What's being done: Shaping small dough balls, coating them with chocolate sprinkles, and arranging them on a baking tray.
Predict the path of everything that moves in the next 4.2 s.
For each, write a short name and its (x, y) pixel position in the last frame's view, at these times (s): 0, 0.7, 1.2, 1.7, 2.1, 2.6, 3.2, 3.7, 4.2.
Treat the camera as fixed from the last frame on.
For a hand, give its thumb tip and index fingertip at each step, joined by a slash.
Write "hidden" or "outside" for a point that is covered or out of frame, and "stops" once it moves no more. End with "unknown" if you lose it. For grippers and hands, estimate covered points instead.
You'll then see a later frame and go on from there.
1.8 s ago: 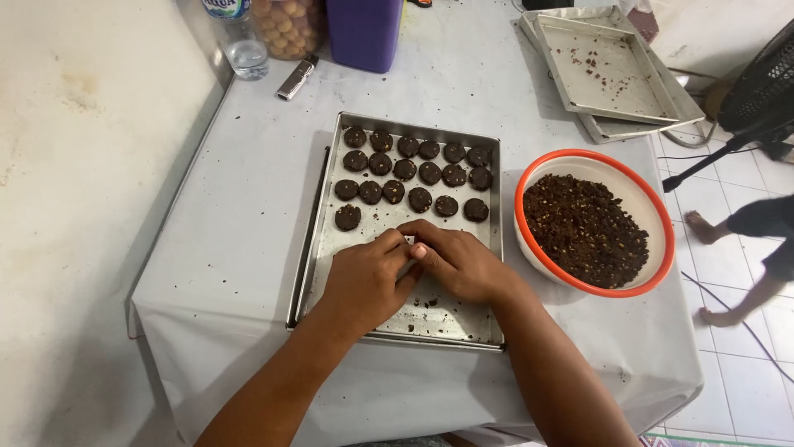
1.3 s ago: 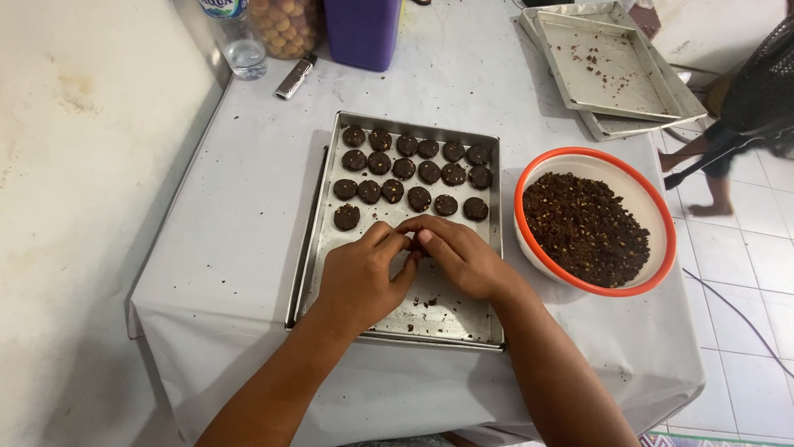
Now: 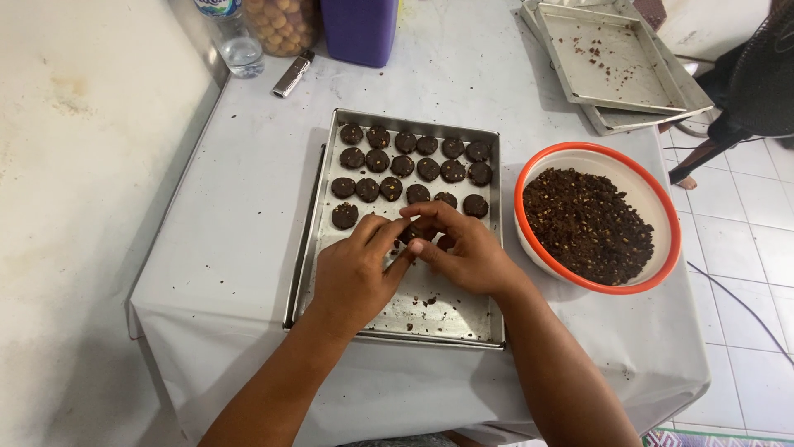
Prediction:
round chocolate dough cookie: (419, 231) (419, 218) hidden hidden hidden hidden (372, 275) hidden hidden
left hand: (410, 251)/(408, 224) (407, 233)/(413, 203) (373, 207)/(411, 216) (320, 215)/(361, 276) (310, 216)/(363, 258) (344, 216)/(390, 208) (326, 220)/(387, 204) (312, 225)/(378, 197) (325, 227)/(390, 191)
right hand: (415, 242)/(406, 211) (432, 224)/(430, 205) (386, 263)/(382, 256) (422, 284)/(410, 272) (428, 289)/(415, 276) (388, 321)/(379, 270) (382, 317)/(378, 257) (371, 331)/(369, 263) (373, 337)/(371, 260)

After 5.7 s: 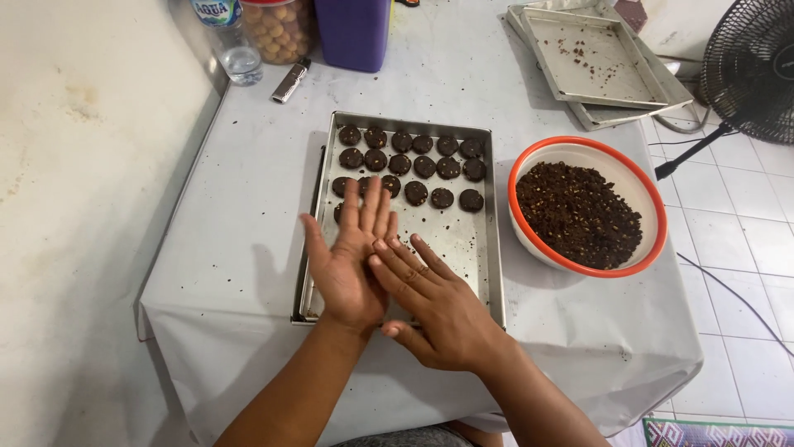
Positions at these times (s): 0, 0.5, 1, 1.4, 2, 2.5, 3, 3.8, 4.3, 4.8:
left hand: (302, 218)/(355, 174) (329, 224)/(384, 187) (295, 211)/(350, 173) (341, 209)/(391, 203) (337, 214)/(408, 193) (335, 213)/(402, 187) (346, 210)/(406, 189) (330, 217)/(387, 190) (332, 206)/(383, 173) (320, 207)/(389, 166)
right hand: (382, 330)/(373, 259) (391, 306)/(386, 238) (380, 344)/(366, 268) (390, 307)/(381, 251) (398, 311)/(382, 271) (400, 308)/(381, 269) (398, 305)/(378, 269) (397, 304)/(372, 263) (405, 296)/(384, 255) (424, 311)/(428, 243)

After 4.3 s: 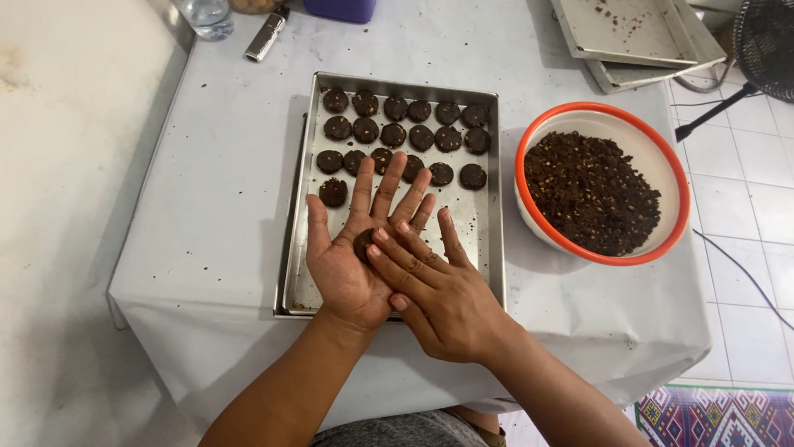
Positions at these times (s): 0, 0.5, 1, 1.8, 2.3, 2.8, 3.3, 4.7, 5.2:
round chocolate dough cookie: (366, 245) (370, 250) (368, 250) (371, 257) (398, 270) (434, 249) (449, 235) (356, 204) (357, 194)
left hand: (310, 195)/(369, 153) (294, 199)/(376, 147) (295, 209)/(368, 150) (305, 210)/(383, 155) (342, 225)/(404, 164) (365, 219)/(420, 171) (440, 251)/(434, 234) (293, 203)/(287, 194) (300, 205)/(294, 194)
right hand: (395, 296)/(372, 250) (416, 316)/(421, 242) (385, 317)/(369, 260) (381, 321)/(371, 262) (406, 293)/(405, 259) (451, 263)/(444, 227) (461, 248)/(458, 215) (372, 242)/(358, 211) (358, 243)/(356, 200)

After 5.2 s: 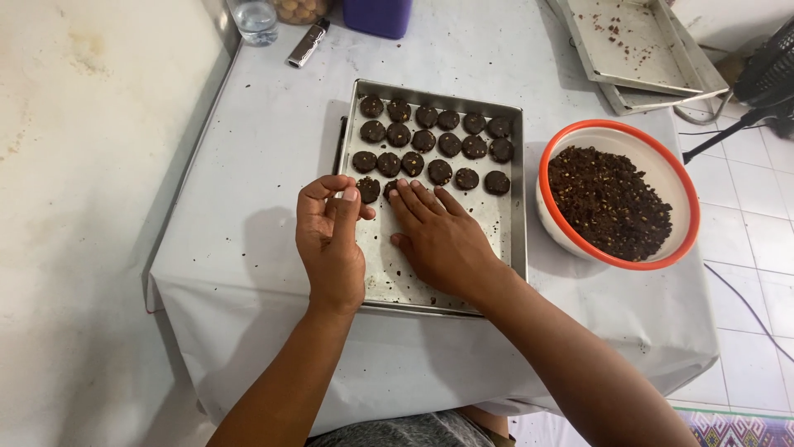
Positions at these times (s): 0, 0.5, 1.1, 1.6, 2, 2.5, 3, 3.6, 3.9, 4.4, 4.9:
left hand: (353, 193)/(346, 183) (354, 196)/(349, 187) (359, 198)/(357, 191) (364, 200)/(363, 192) stops
right hand: (393, 237)/(391, 196) (545, 167)/(536, 151) (673, 224)/(658, 232) (565, 202)/(554, 180) (564, 209)/(561, 199) (566, 210)/(556, 203) (591, 220)/(576, 213) (594, 223)/(579, 219) (600, 236)/(579, 217) (602, 236)/(579, 216) (605, 232)/(584, 218)

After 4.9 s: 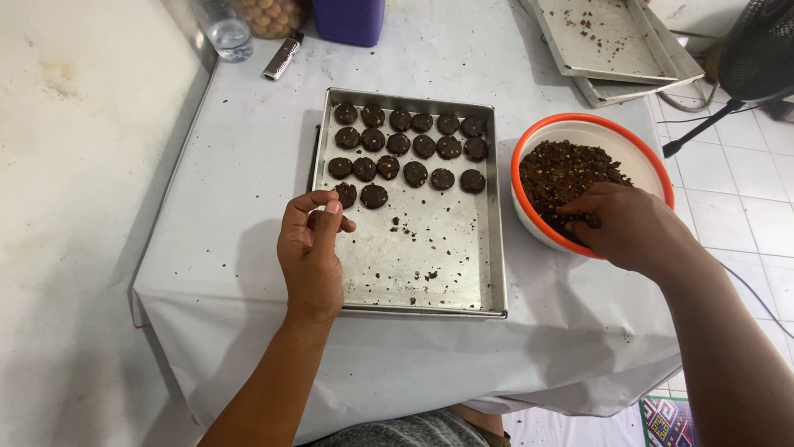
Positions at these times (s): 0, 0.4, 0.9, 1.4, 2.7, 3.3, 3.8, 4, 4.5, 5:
handful of crumbly chocolate dough: hidden hidden (588, 218) (618, 198) hidden (618, 169) (585, 180) (581, 168) hidden hidden
left hand: (334, 208)/(334, 200) (333, 208)/(334, 201) (332, 207)/(335, 202) (336, 207)/(338, 204) (339, 207)/(341, 204) (352, 214)/(354, 213) (356, 216)/(359, 214) (355, 215)/(358, 213) (357, 218)/(359, 218) (362, 221)/(362, 221)
right hand: (579, 223)/(560, 212) (581, 225)/(559, 210) (583, 224)/(560, 217) (618, 173)/(604, 160) (660, 170)/(680, 181) (613, 142)/(621, 146) (581, 162)/(572, 154) (573, 176)/(560, 158) (607, 190)/(583, 174) (618, 216)/(606, 210)

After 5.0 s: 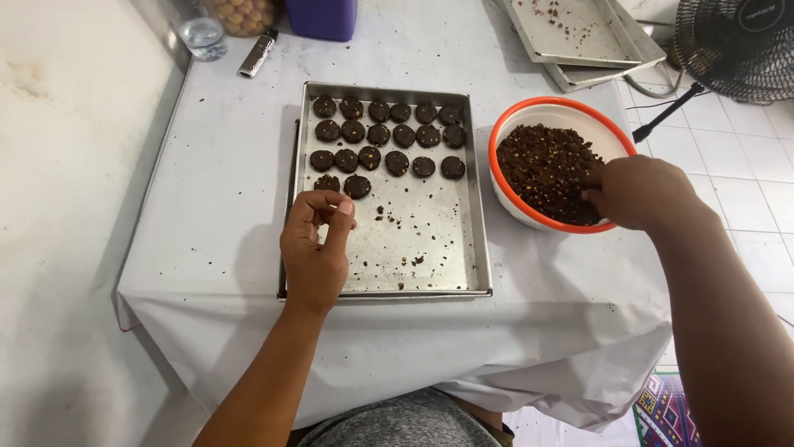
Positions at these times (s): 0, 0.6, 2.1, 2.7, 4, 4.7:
handful of crumbly chocolate dough: hidden hidden hidden (623, 145) hidden (591, 144)
left hand: (346, 207)/(347, 207) (352, 210)/(351, 207) (367, 209)/(363, 209) (369, 211)/(365, 211) (380, 218)/(376, 218) (374, 219)/(374, 223)
right hand: (592, 192)/(582, 188) (612, 201)/(593, 204) (594, 132)/(579, 168) (641, 116)/(615, 138) (542, 169)/(550, 152) (573, 145)/(568, 137)

